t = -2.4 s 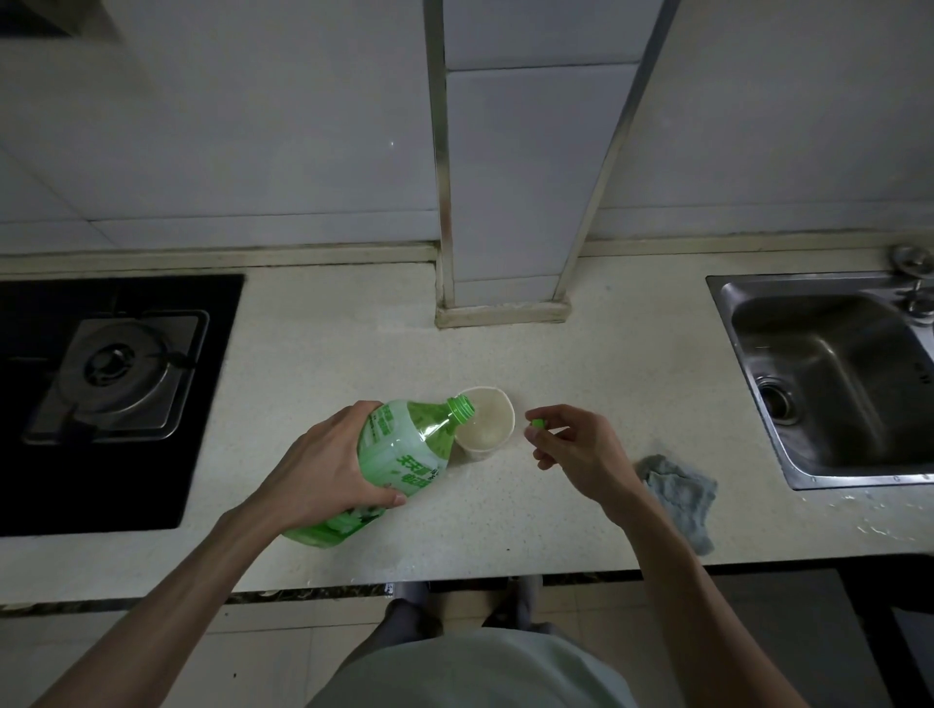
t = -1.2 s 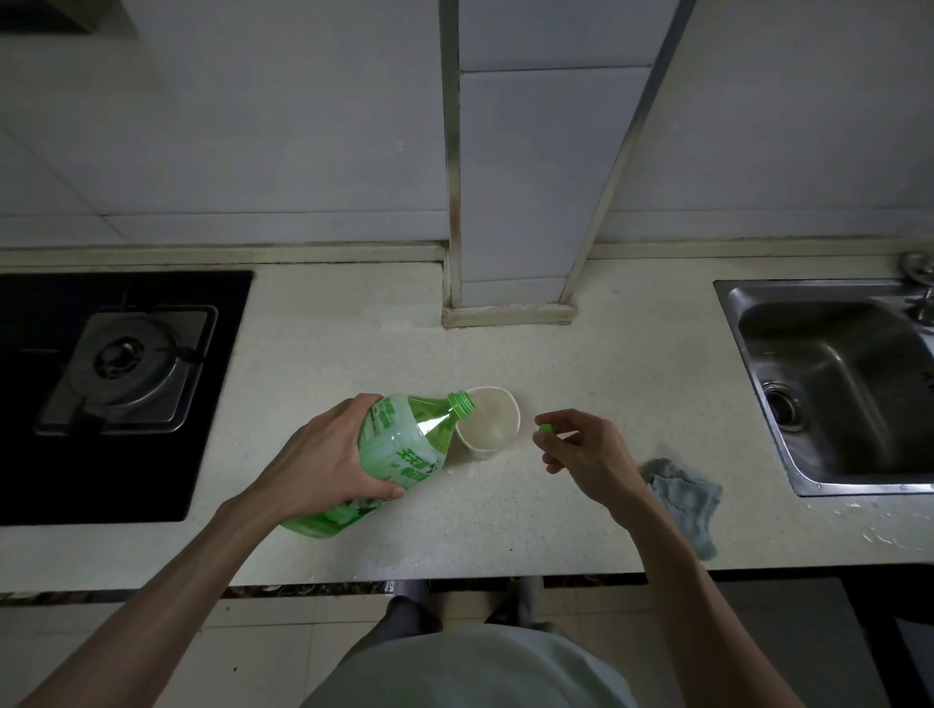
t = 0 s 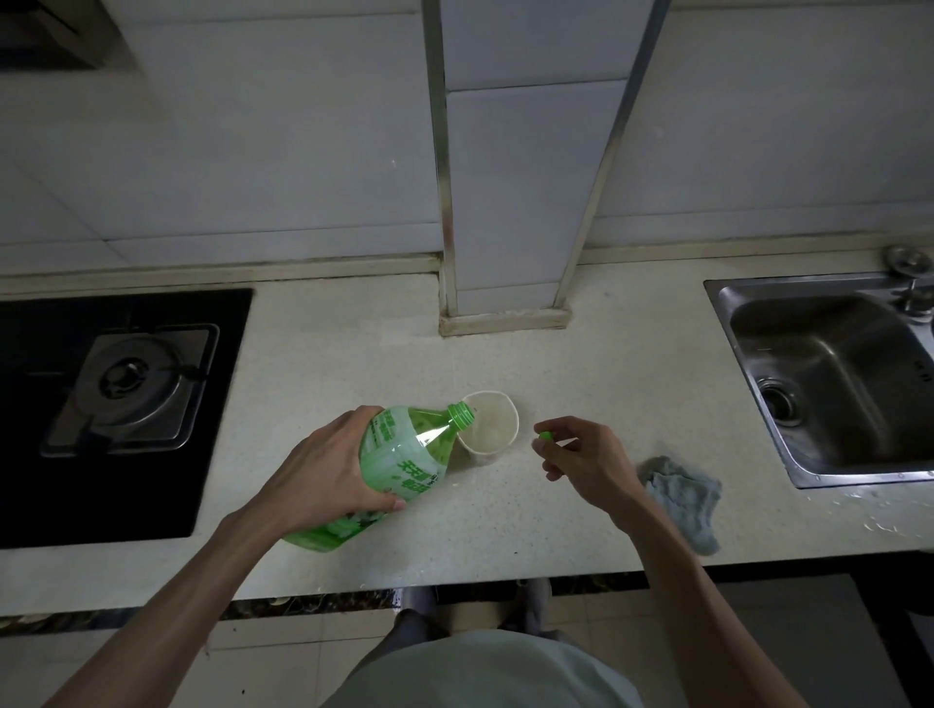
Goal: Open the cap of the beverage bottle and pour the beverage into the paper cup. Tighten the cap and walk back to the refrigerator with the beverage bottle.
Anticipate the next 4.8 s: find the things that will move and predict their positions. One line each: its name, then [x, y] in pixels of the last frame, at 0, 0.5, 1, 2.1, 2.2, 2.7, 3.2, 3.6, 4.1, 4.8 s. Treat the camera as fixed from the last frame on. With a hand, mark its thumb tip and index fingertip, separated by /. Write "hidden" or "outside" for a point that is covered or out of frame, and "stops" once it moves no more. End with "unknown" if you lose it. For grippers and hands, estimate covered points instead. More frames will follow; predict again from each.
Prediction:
large green beverage bottle: [376, 473] [375, 472] [376, 468] [371, 448] [370, 446] [371, 434] [371, 414] [373, 418] [386, 423] [374, 430]
green bottle cap: [546, 436] [545, 438] [548, 438] [546, 431] [546, 430] [544, 427] [544, 423] [545, 415] [502, 348] [438, 360]
left hand: [409, 504]/[393, 420] [407, 504]/[390, 419] [408, 499]/[393, 413] [401, 482]/[386, 398] [400, 479]/[387, 395] [401, 469]/[387, 380] [401, 452]/[387, 358] [400, 456]/[389, 363] [410, 466]/[392, 374] [401, 478]/[365, 378]
right hand: [536, 439]/[536, 427] [537, 441]/[536, 429] [539, 441]/[538, 429] [538, 434]/[538, 423] [537, 432]/[537, 422] [536, 430]/[535, 418] [536, 425]/[536, 413] [536, 418]/[539, 406] [500, 360]/[499, 340] [446, 376]/[422, 339]

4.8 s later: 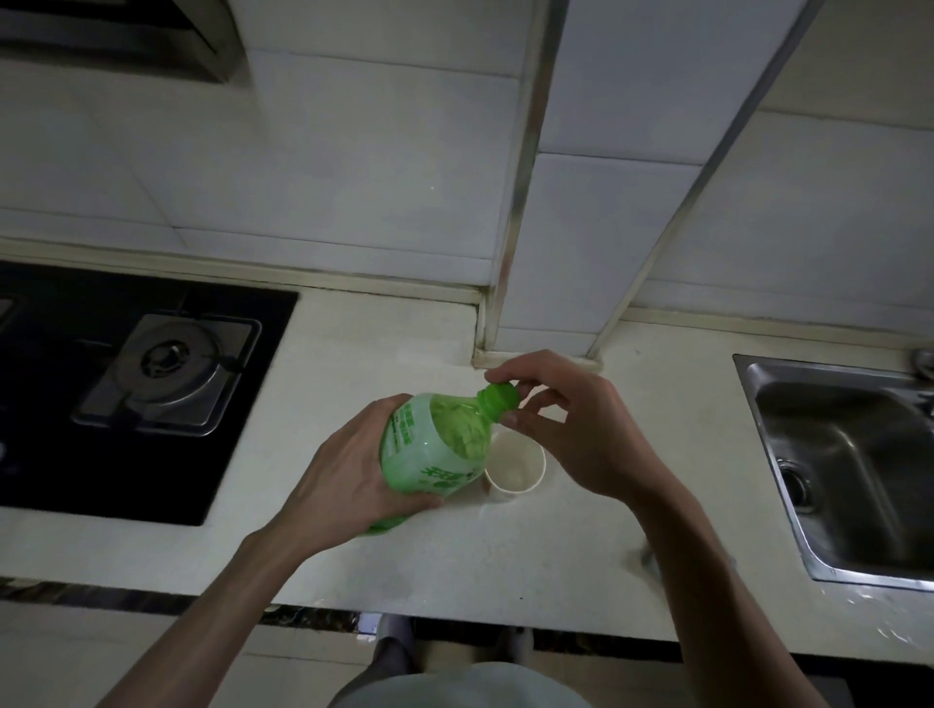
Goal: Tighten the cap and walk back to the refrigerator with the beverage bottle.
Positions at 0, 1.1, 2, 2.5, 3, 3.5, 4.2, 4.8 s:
large green beverage bottle: [423, 453] [337, 474] [337, 483] [353, 503] [436, 495] [511, 488] [564, 488] [553, 511]
green bottle cap: [501, 397] [411, 418] [425, 427] [434, 433] [522, 415] [598, 404] [645, 378] [602, 403]
left hand: [444, 505]/[422, 401] [351, 534]/[333, 422] [352, 544]/[336, 425] [360, 565]/[368, 441] [450, 552]/[445, 431] [537, 536]/[513, 426] [595, 531]/[552, 415] [597, 548]/[531, 444]
right hand: [505, 413]/[489, 374] [401, 392]/[455, 458] [383, 388]/[427, 452] [393, 404]/[440, 445] [481, 404]/[536, 427] [557, 384]/[622, 422] [608, 360]/[672, 395] [583, 387]/[639, 424]

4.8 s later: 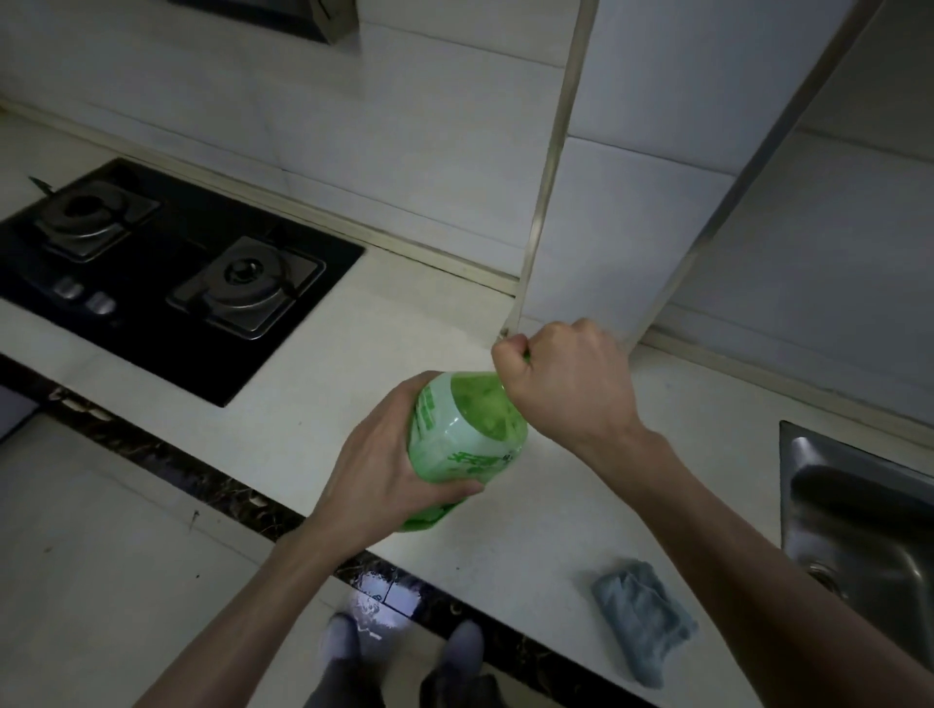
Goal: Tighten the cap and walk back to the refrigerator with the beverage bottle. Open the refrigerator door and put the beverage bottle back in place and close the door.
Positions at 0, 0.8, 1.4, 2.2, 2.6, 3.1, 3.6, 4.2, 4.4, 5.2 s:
large green beverage bottle: [455, 441] outside outside outside outside outside outside outside outside outside
green bottle cap: [527, 355] outside outside outside outside outside outside outside outside outside
left hand: [487, 491]/[454, 375] outside outside outside outside outside outside outside outside outside
right hand: [515, 336]/[554, 382] outside outside outside outside outside outside outside outside outside

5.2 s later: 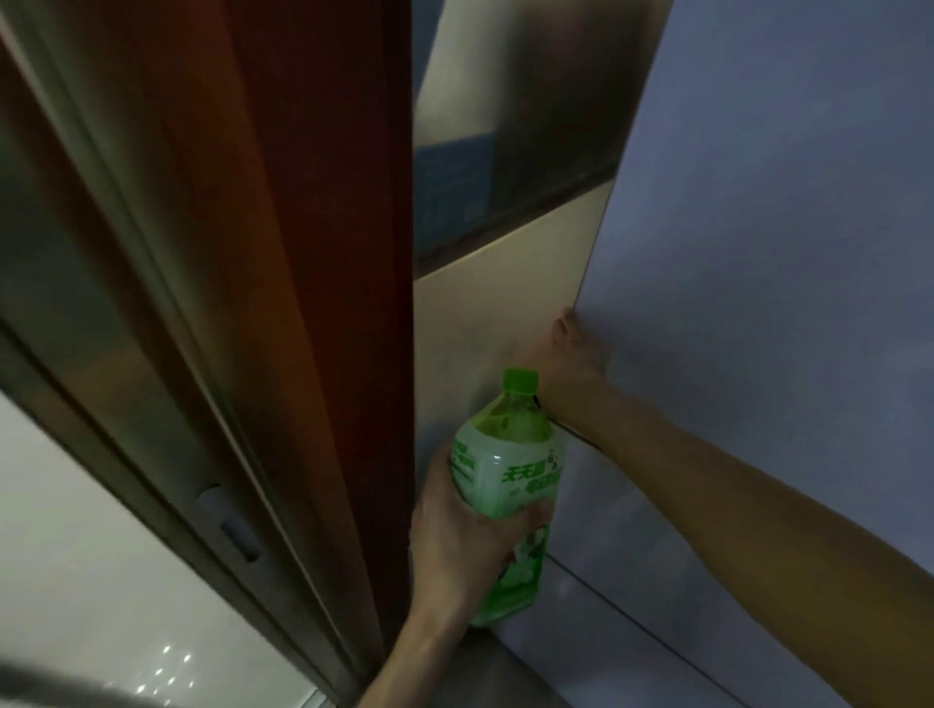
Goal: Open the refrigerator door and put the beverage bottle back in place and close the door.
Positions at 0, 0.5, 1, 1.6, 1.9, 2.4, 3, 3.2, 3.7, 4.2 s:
large green beverage bottle: [505, 496] [400, 644] outside outside outside hidden outside outside [703, 449] [868, 301]
green bottle cap: [521, 381] [400, 485] [368, 598] outside outside hidden outside [854, 696] [838, 307] outside
upper refrigerator door: [781, 307] [752, 384] [871, 535] hidden hidden outside stops
left hand: [553, 511]/[481, 444] [461, 668]/[367, 571] outside/[299, 682] outside unknown
right hand: [537, 369]/[550, 342] [486, 514]/[494, 512] outside outside unknown

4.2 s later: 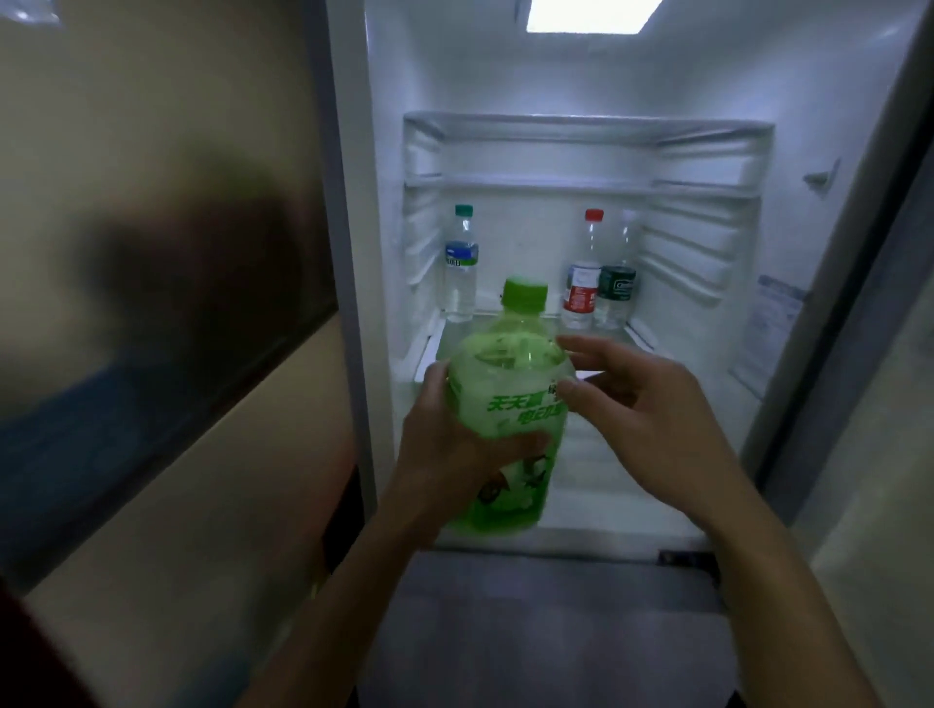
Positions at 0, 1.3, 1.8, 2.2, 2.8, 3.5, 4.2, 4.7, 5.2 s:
large green beverage bottle: [506, 413] outside [696, 59] [702, 69] [680, 96] [692, 102] [683, 96] [683, 96] hidden
green bottle cap: [524, 295] outside [753, 46] [760, 62] [689, 93] [698, 94] [710, 95] [710, 95] hidden
left hand: [549, 442]/[484, 368] [722, 47]/outside [713, 107]/outside [729, 97]/[733, 21] [660, 124]/[682, 62] [656, 113]/[658, 100] [671, 198]/[680, 200] [625, 517]/[607, 502] outside
right hand: [559, 379]/[549, 335] [774, 21]/outside [744, 139]/[741, 108] [699, 214]/[688, 216] [646, 303]/[646, 317] [651, 330]/[659, 351] [644, 378]/[647, 396] [663, 516]/[666, 534] outside

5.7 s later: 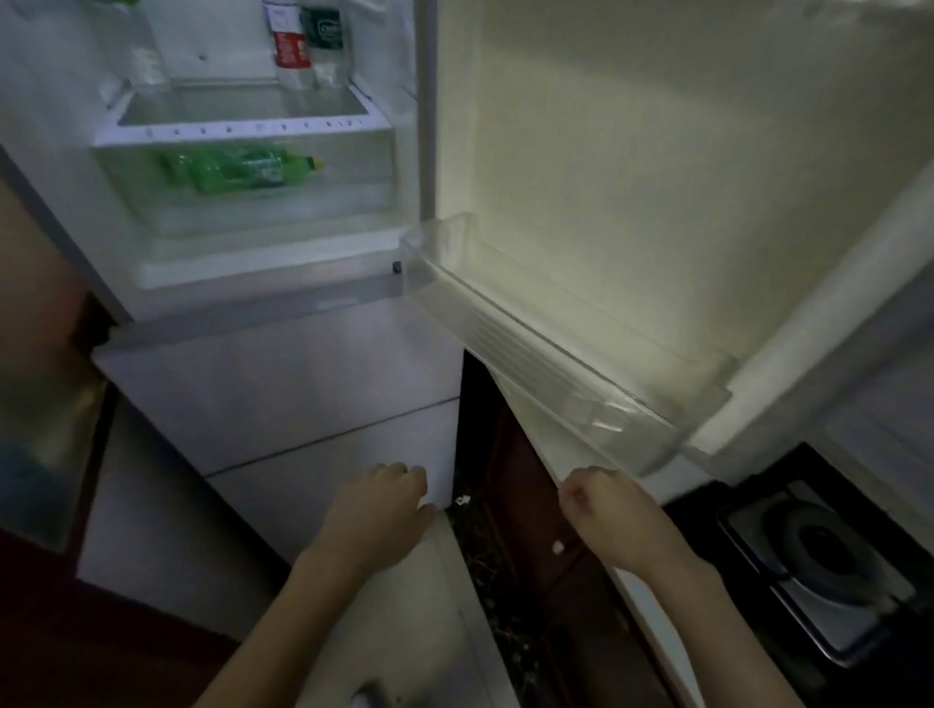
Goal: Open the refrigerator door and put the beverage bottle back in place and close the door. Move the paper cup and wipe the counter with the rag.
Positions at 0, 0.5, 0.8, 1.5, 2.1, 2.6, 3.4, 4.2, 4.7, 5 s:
upper refrigerator door: [657, 190] [657, 190] [640, 183] [474, 208] [290, 121] [243, 62] [231, 26] [218, 97] stops
left hand: [437, 492]/[421, 482] [652, 537]/[635, 477] [686, 549]/[665, 467] [488, 631]/[482, 567] [181, 565]/[142, 513] [15, 440]/outside [87, 291]/[39, 265] [323, 358]/[323, 349] [514, 502]/[507, 487] [709, 676]/[691, 633]
right hand: [567, 490]/[565, 502] [842, 462]/[880, 417] [815, 442]/[858, 391] [591, 445]/[577, 470] [258, 430]/[208, 388] [143, 331]/[74, 245] [191, 222]/[141, 178] [411, 349]/[409, 337] [607, 540]/[605, 521] outside

